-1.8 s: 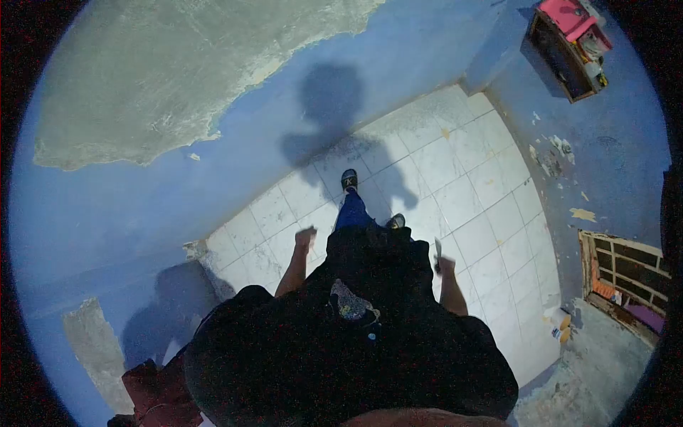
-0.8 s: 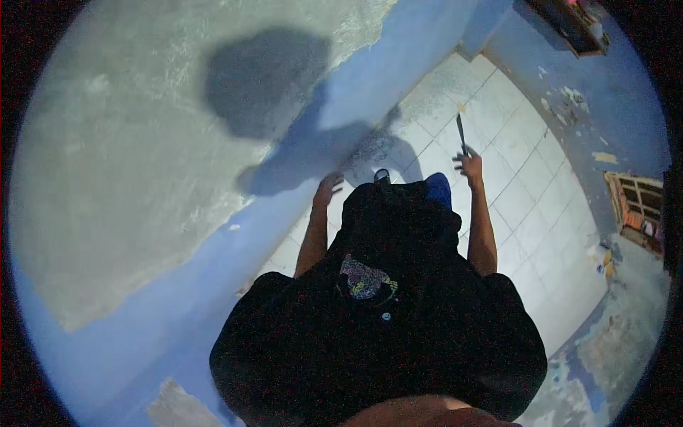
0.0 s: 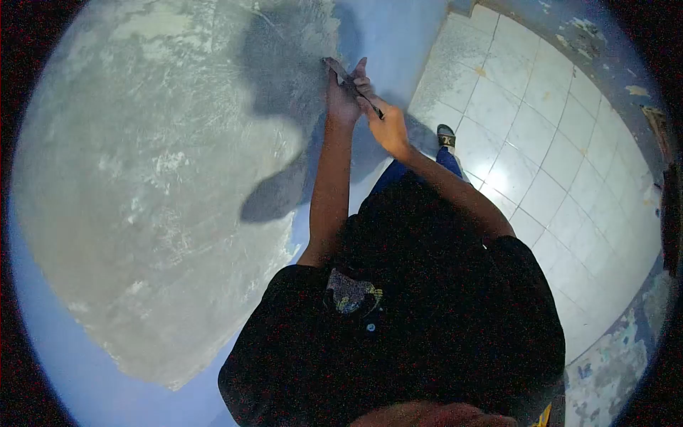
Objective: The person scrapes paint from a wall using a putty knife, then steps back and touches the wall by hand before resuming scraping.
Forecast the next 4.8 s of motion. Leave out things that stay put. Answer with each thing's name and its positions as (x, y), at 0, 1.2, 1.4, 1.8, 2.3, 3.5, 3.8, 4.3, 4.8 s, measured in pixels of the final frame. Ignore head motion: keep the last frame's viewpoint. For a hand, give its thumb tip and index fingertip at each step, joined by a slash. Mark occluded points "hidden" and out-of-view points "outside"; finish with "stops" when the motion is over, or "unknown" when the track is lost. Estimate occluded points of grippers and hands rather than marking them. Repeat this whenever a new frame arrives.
putty knife with black handle: (350, 85) (339, 74) (339, 76) (339, 77) (343, 74) (342, 71) stops
left hand: (328, 66)/(363, 62) (326, 60)/(338, 72) (328, 61)/(339, 75) (327, 61)/(339, 74) (328, 58)/(342, 73) (330, 56)/(343, 67) (332, 54)/(342, 67) (331, 60)/(345, 73) (331, 54)/(344, 66)
right hand: (364, 105)/(366, 97) (354, 102)/(353, 99) (357, 105)/(356, 104) (356, 103)/(358, 114) (364, 96)/(366, 106) (362, 96)/(361, 96) (363, 94)/(361, 91) stops

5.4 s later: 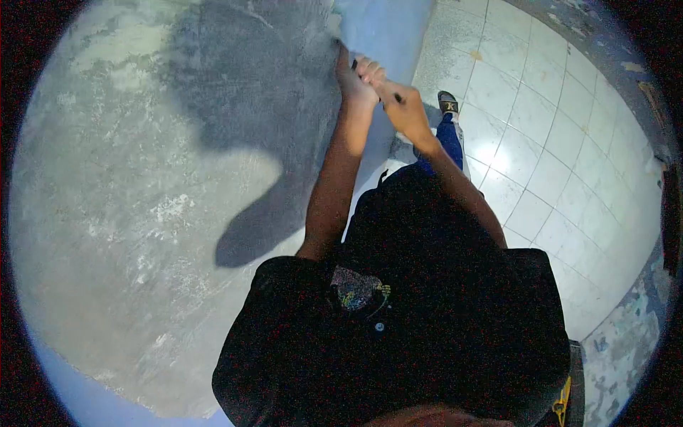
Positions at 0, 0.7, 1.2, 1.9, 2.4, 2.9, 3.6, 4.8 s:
left hand: (336, 50)/(354, 62) (330, 55)/(353, 69) (330, 64)/(348, 80) (341, 60)/(360, 71) (340, 64)/(353, 77) (340, 61)/(349, 73) (342, 75)/(353, 69) (339, 55)/(351, 66)
right hand: (380, 87)/(386, 98) (377, 93)/(379, 100) (376, 99)/(374, 95) (381, 95)/(385, 105) (378, 101)/(377, 104) (374, 96)/(375, 98) (376, 106)/(375, 106) (373, 94)/(372, 94)

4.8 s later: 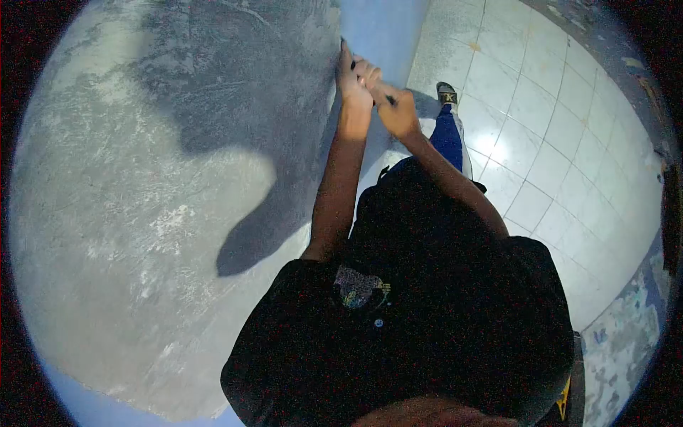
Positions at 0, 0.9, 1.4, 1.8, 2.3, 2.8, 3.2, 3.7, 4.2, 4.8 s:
putty knife with black handle: (353, 64) (356, 74) (350, 66) (353, 74) (357, 68) (372, 53) (371, 58) (532, 185) (515, 176) (489, 164)
left hand: (337, 50)/(350, 61) (343, 61)/(358, 71) (332, 54)/(345, 69) (335, 66)/(352, 73) (341, 64)/(357, 64) (344, 188)/(350, 184) (392, 238)/(394, 233) (396, 225)/(399, 222) (429, 220)/(433, 217) (433, 265)/(435, 266)
right hand: (374, 90)/(373, 89) (381, 99)/(374, 92) (374, 95)/(369, 95) (383, 101)/(378, 97) (385, 96)/(378, 94) (380, 73)/(380, 59) (375, 83)/(377, 62) (526, 191)/(526, 193) (533, 261)/(535, 266) (488, 176)/(490, 172)

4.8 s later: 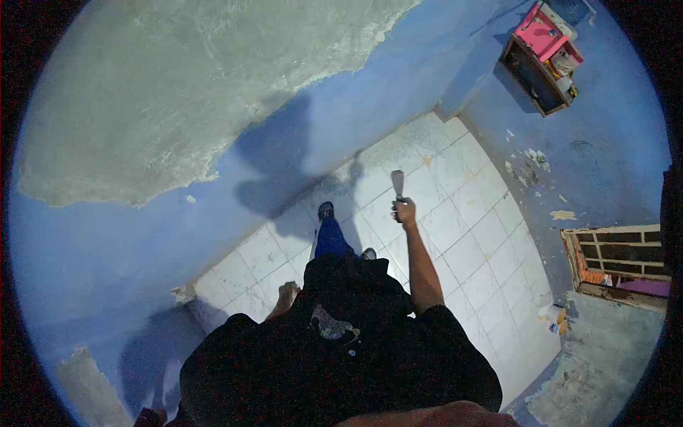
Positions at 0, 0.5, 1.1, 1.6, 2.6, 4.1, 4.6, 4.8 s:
putty knife with black handle: (399, 192) (416, 229) (408, 173) (398, 124) (374, 51) (364, 60) stops
left hand: (296, 282)/(297, 285) (274, 193)/(278, 197) (298, 167)/(301, 174) (302, 146)/(305, 155) (371, 45)/(375, 50) (360, 48)/(366, 61) (366, 46)/(368, 60) (366, 47)/(368, 59)
right hand: (394, 200)/(396, 201) (413, 227)/(408, 236) (373, 257)/(373, 262) (398, 132)/(398, 133) (371, 70)/(374, 69) (367, 79)/(367, 82) (371, 78)/(373, 77) (370, 76)/(372, 75)

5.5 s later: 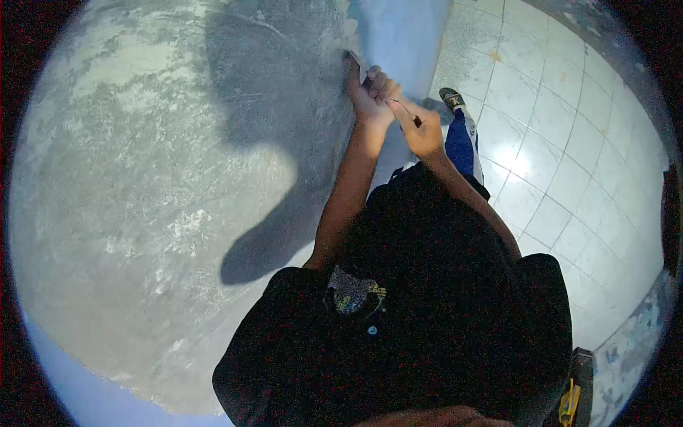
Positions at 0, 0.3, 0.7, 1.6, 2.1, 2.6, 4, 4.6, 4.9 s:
putty knife with black handle: (365, 79) (370, 75) (367, 76) (363, 75) (371, 64) (372, 61) (369, 79) stops
left hand: (347, 60)/(367, 82) (349, 56)/(369, 81) (349, 55)/(367, 78) (345, 56)/(364, 77) (351, 50)/(371, 71) (351, 51)/(371, 68) (352, 61)/(371, 80) (354, 55)/(370, 74) (353, 56)/(368, 74)
right hand: (397, 105)/(395, 96) (400, 102)/(398, 96) (398, 100)/(398, 93) (398, 101)/(397, 97) (404, 94)/(403, 89) (402, 92)/(402, 87) (398, 106)/(399, 101) stops

